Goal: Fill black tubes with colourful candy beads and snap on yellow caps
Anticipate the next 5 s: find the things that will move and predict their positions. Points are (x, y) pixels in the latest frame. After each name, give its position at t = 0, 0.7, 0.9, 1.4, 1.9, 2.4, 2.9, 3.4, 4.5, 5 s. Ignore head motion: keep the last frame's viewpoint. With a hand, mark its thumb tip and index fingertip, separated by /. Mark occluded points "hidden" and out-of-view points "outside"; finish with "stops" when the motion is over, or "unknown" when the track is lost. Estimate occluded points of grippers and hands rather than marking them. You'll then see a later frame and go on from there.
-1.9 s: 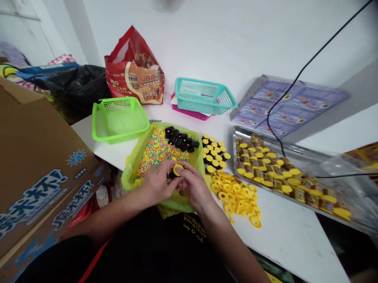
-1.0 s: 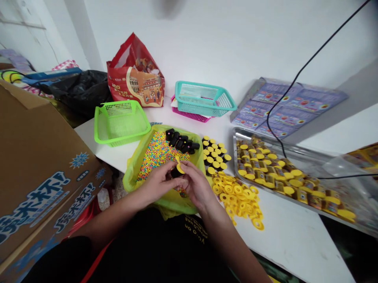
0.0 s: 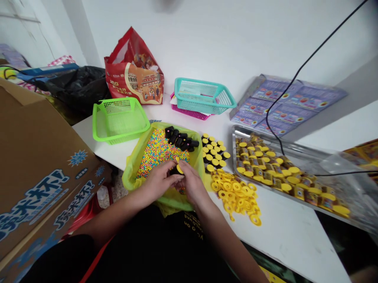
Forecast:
left hand: (181, 176)/(182, 170) (181, 168)/(178, 173) (182, 164)/(175, 173) (180, 167)/(176, 176) (178, 165)/(172, 172) (179, 161)/(175, 171) (178, 161)/(176, 170) (177, 165)/(170, 173) unknown
right hand: (177, 161)/(174, 166) (177, 161)/(173, 167) (177, 161)/(173, 169) (178, 162)/(174, 171) (178, 165)/(174, 163) (177, 173)/(180, 164) (183, 169)/(182, 167) (220, 136)/(221, 134) (226, 196)/(226, 196) (221, 192)/(226, 190)

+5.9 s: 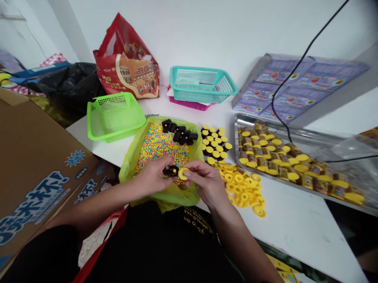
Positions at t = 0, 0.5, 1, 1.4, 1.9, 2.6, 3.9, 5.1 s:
black tube: (171, 171) (171, 172) (170, 169) (170, 168) (171, 171) (171, 171) (172, 172) (204, 156)
yellow cap: (184, 173) (176, 169) (175, 166) (175, 165) (174, 168) (172, 166) (175, 169) (205, 152)
left hand: (173, 177)/(174, 174) (176, 175)/(171, 175) (174, 175)/(172, 172) (175, 173)/(170, 171) (174, 158)/(169, 167) (172, 157)/(166, 167) (176, 160)/(170, 169) (177, 166)/(165, 172)
right hand: (183, 171)/(184, 169) (172, 163)/(175, 167) (172, 161)/(173, 168) (170, 159)/(173, 165) (172, 157)/(171, 166) (173, 158)/(171, 163) (175, 166)/(174, 162) (204, 156)/(202, 149)

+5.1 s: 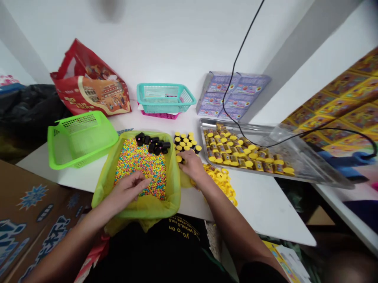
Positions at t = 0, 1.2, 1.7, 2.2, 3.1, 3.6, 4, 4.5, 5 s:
black tube: (180, 162) (185, 168) stops
yellow cap: (179, 159) (186, 164) stops
black tube: hidden (141, 170) (147, 177) (140, 183) (150, 188) (148, 185) (147, 184) (147, 186) (151, 188)
yellow printed plastic sleeve: hidden hidden (189, 180) (192, 184) (188, 187) (185, 190) stops
left hand: (150, 179)/(141, 188) (138, 175)/(139, 172) (147, 183)/(145, 176) (148, 189)/(142, 181) (156, 191)/(155, 188) (154, 188)/(151, 187) (155, 187)/(151, 182) (154, 187)/(149, 188) (149, 181)/(149, 183)
right hand: (178, 162)/(176, 156) (194, 183)/(195, 183) (194, 180)/(196, 183) (197, 177)/(196, 179) (157, 183)/(158, 180) (150, 178)/(150, 181) (148, 175)/(150, 180) stops

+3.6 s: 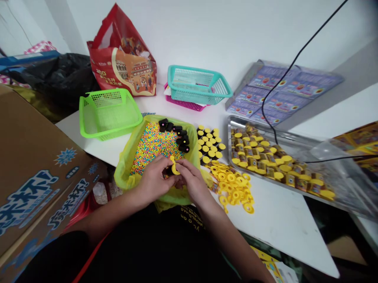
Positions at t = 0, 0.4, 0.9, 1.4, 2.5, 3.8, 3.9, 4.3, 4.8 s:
black tube: (169, 171) (168, 169) (168, 172) (173, 175) (171, 173) (203, 169) stops
yellow cap: (175, 167) (174, 167) (174, 168) (175, 167) (175, 165) (205, 165) stops
black tube: hidden hidden hidden hidden hidden (182, 140) (180, 138) (156, 158) (164, 159)
left hand: (176, 175)/(174, 173) (177, 174)/(173, 168) (175, 174)/(171, 173) (175, 167)/(173, 168) (172, 161)/(167, 170) (181, 144)/(182, 140) (179, 143)/(179, 139) (154, 158)/(156, 158) (163, 164)/(166, 159)
right hand: (175, 164)/(173, 168) (174, 161)/(173, 167) (172, 162)/(175, 168) (174, 160)/(174, 166) (169, 170)/(172, 164) (221, 168)/(221, 171) (230, 172)/(230, 176) (224, 195)/(228, 200) (224, 201)/(224, 200)

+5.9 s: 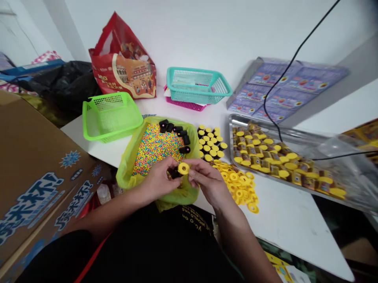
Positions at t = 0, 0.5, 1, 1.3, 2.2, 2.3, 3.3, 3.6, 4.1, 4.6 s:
black tube: (174, 171) (169, 172) (168, 173) (168, 172) (170, 174) (171, 174) (169, 174) (182, 175) (199, 176) (210, 177)
yellow cap: (184, 168) (175, 169) (174, 170) (175, 168) (174, 170) (173, 170) (171, 171) (178, 175) (200, 186) (212, 173)
left hand: (182, 177)/(180, 171) (180, 175)/(175, 171) (178, 174)/(175, 171) (177, 173)/(170, 171) (173, 161)/(170, 169) (175, 160)/(170, 171) (172, 160)/(166, 170) (178, 165)/(170, 176) (200, 176)/(192, 178) (175, 141)/(167, 144)
right hand: (187, 171)/(183, 164) (179, 165)/(180, 166) (175, 164)/(178, 162) (174, 162)/(176, 167) (173, 160)/(175, 165) (172, 160)/(175, 165) (170, 166)/(170, 165) (175, 171)/(177, 169) (186, 186)/(187, 177) (205, 173)/(210, 170)

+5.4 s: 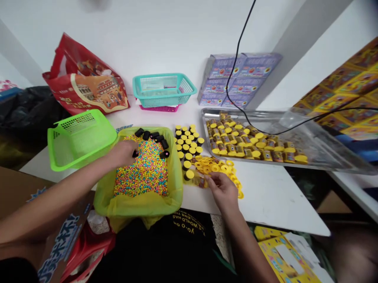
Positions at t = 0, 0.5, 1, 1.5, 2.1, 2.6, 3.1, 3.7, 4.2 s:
black tube: (135, 153) (144, 166) (148, 184) (152, 181) (155, 184) (155, 190) (151, 183) (147, 183) (147, 185)
yellow cap: hidden hidden hidden hidden hidden (161, 187) (157, 181) (152, 179) (152, 179)
left hand: (132, 157)/(135, 155) (143, 171)/(147, 164) (146, 188)/(149, 181) (159, 186)/(155, 176) (162, 189)/(159, 182) (162, 192)/(163, 187) (159, 186)/(156, 181) (156, 185)/(153, 182) (153, 184)/(151, 186)
right hand: (204, 174)/(207, 176) (201, 177)/(203, 178) (200, 175)/(202, 177) (208, 179)/(213, 182) (205, 177)/(210, 176) (158, 184)/(162, 181) (155, 177)/(157, 181) (151, 176)/(152, 177) (150, 179)/(151, 176)

